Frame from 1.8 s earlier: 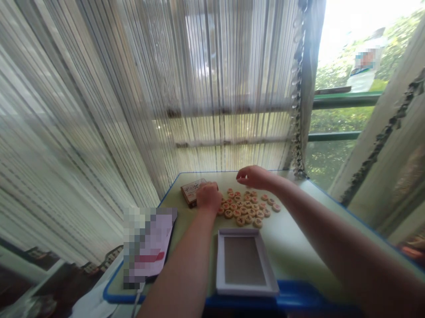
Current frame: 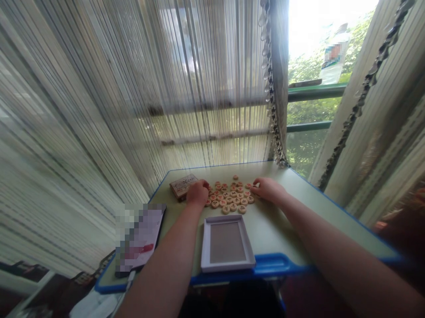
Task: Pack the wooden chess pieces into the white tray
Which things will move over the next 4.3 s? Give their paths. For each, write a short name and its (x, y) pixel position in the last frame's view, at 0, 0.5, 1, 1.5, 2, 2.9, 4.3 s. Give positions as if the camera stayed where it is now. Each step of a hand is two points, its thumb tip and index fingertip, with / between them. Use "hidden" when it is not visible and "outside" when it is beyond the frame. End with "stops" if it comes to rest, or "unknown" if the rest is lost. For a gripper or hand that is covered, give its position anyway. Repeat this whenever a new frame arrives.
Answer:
white tray: (226, 243) (226, 243) (226, 243) (226, 243) (226, 243) (241, 230) (242, 231)
left hand: (203, 190)/(209, 188) (203, 190)/(210, 184) (213, 189)/(218, 184) (220, 191)/(223, 188) (221, 193)/(218, 194) (209, 189)/(209, 191) (211, 193)/(213, 189)
right hand: (251, 188)/(254, 185) (256, 194)/(255, 186) (254, 188)/(249, 182) (249, 188)/(245, 187) (241, 196)/(239, 193) (242, 207)/(239, 208) (242, 208)/(237, 209)

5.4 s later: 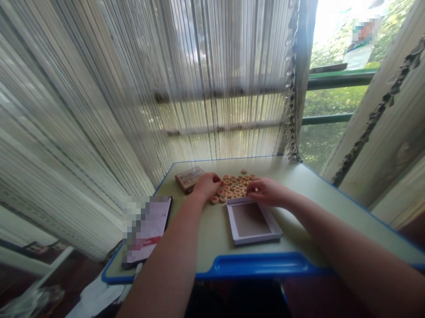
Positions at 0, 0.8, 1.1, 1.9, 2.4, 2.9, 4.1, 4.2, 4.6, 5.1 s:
round wooden chess piece: hidden hidden hidden hidden hidden hidden (247, 182) (248, 183) (253, 188) (249, 202)
left hand: (222, 183)/(220, 182) (228, 178)/(229, 177) (213, 181)/(220, 175) (207, 183)/(214, 177) (207, 183)/(212, 181) (235, 178)/(232, 182) (249, 182)/(244, 178) (249, 183)/(245, 177) (241, 188)/(238, 188) (227, 199)/(234, 197)
right hand: (252, 194)/(248, 196) (252, 183)/(248, 184) (264, 184)/(263, 184) (262, 182)/(261, 180) (256, 180)/(250, 179) (259, 176)/(254, 176) (249, 189)/(243, 182) (247, 187)/(243, 183) (250, 192)/(249, 187) (252, 207)/(247, 199)

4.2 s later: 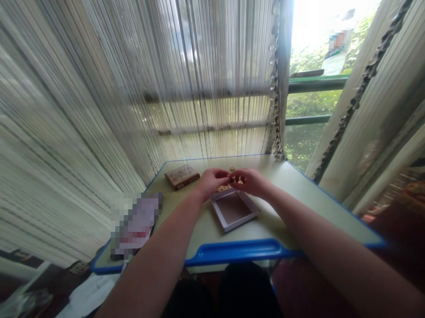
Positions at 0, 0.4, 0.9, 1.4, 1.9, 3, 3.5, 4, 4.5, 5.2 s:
white tray: (234, 209) (234, 209) (229, 210) (228, 211) (225, 212) (226, 211) (225, 210) stops
round wooden chess piece: (232, 179) (237, 184) (232, 197) (232, 196) (232, 196) (228, 194) stops
round wooden chess piece: hidden hidden hidden hidden hidden hidden (241, 171) (222, 206) (229, 204) (230, 203)
left hand: (234, 179)/(230, 175) (226, 185)/(225, 185) (214, 195)/(221, 194) (213, 195)/(220, 194) (213, 196)/(221, 194) (223, 189)/(223, 189) (218, 193)/(219, 193) (216, 194)/(217, 194) stops
right hand: (232, 184)/(229, 179) (235, 188)/(234, 183) (236, 201)/(232, 195) (235, 199)/(230, 199) (236, 199)/(233, 198) (244, 173)/(244, 174) (238, 171)/(242, 171) (224, 209)/(221, 201) (230, 206)/(229, 202) (232, 205)/(229, 201)

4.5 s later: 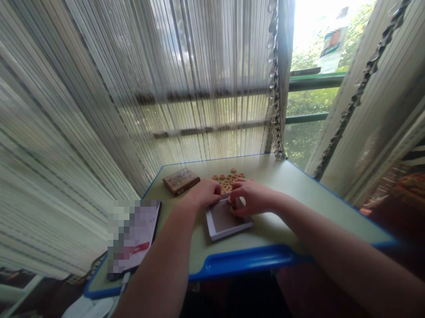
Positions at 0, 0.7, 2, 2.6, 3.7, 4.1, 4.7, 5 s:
left hand: (218, 198)/(220, 198) (218, 198)/(220, 198) (219, 199)/(220, 199) (221, 198)/(222, 198) (224, 181)/(219, 188) (209, 176)/(205, 184) (201, 174)/(206, 172) (207, 180)/(209, 181)
right hand: (236, 212)/(234, 207) (237, 210)/(234, 206) (236, 208)/(231, 203) (240, 207)/(232, 205) (249, 171)/(244, 172) (245, 175)/(242, 176) (239, 190)/(233, 186) (241, 189)/(237, 188)

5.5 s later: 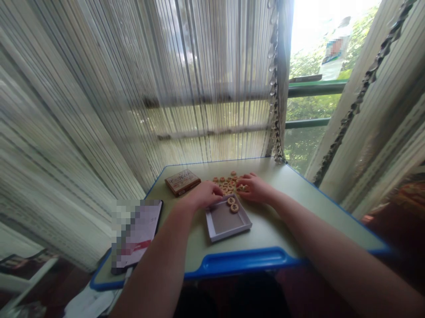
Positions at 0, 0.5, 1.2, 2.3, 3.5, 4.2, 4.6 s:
left hand: (223, 199)/(224, 199) (224, 196)/(224, 195) (205, 186)/(208, 186) (198, 183)/(204, 177) (193, 176)/(200, 172) (199, 179)/(205, 178) (213, 187)/(218, 184)
right hand: (239, 192)/(236, 188) (242, 189)/(234, 183) (237, 193)/(234, 191) (252, 184)/(246, 182) (233, 187)/(230, 188) (237, 187)/(241, 188) (236, 189)/(236, 186)

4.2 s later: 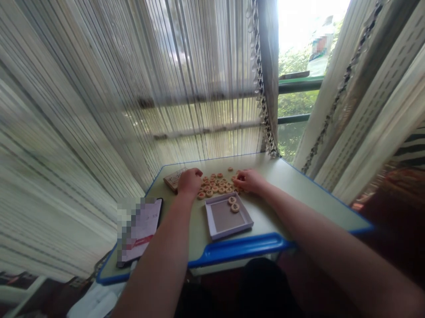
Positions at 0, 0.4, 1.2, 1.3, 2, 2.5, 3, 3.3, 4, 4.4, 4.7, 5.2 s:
round wooden chess piece: (236, 181) (234, 183) (231, 198) (231, 198) (236, 188) (239, 188) (238, 184) (238, 183) (238, 183) (238, 183) (238, 183) (235, 186)
left hand: (197, 176)/(203, 175) (211, 183)/(216, 180) (215, 195)/(224, 191) (216, 194)/(223, 191) (220, 181)/(216, 188) (216, 180)/(213, 184) (199, 185)/(206, 180) (200, 195)/(202, 191) (199, 185)/(203, 184) (201, 184)/(202, 184) (207, 193)/(209, 194) (212, 195)/(213, 193)
right hand: (234, 182)/(239, 183) (234, 184)/(233, 181) (234, 202)/(229, 199) (234, 201)/(229, 199) (238, 193)/(233, 191) (240, 191)/(237, 189) (239, 189)/(235, 188) (238, 186)/(235, 186) (240, 186)/(236, 185) (239, 186)/(237, 185) (239, 186)/(237, 186) (235, 190)/(230, 188)

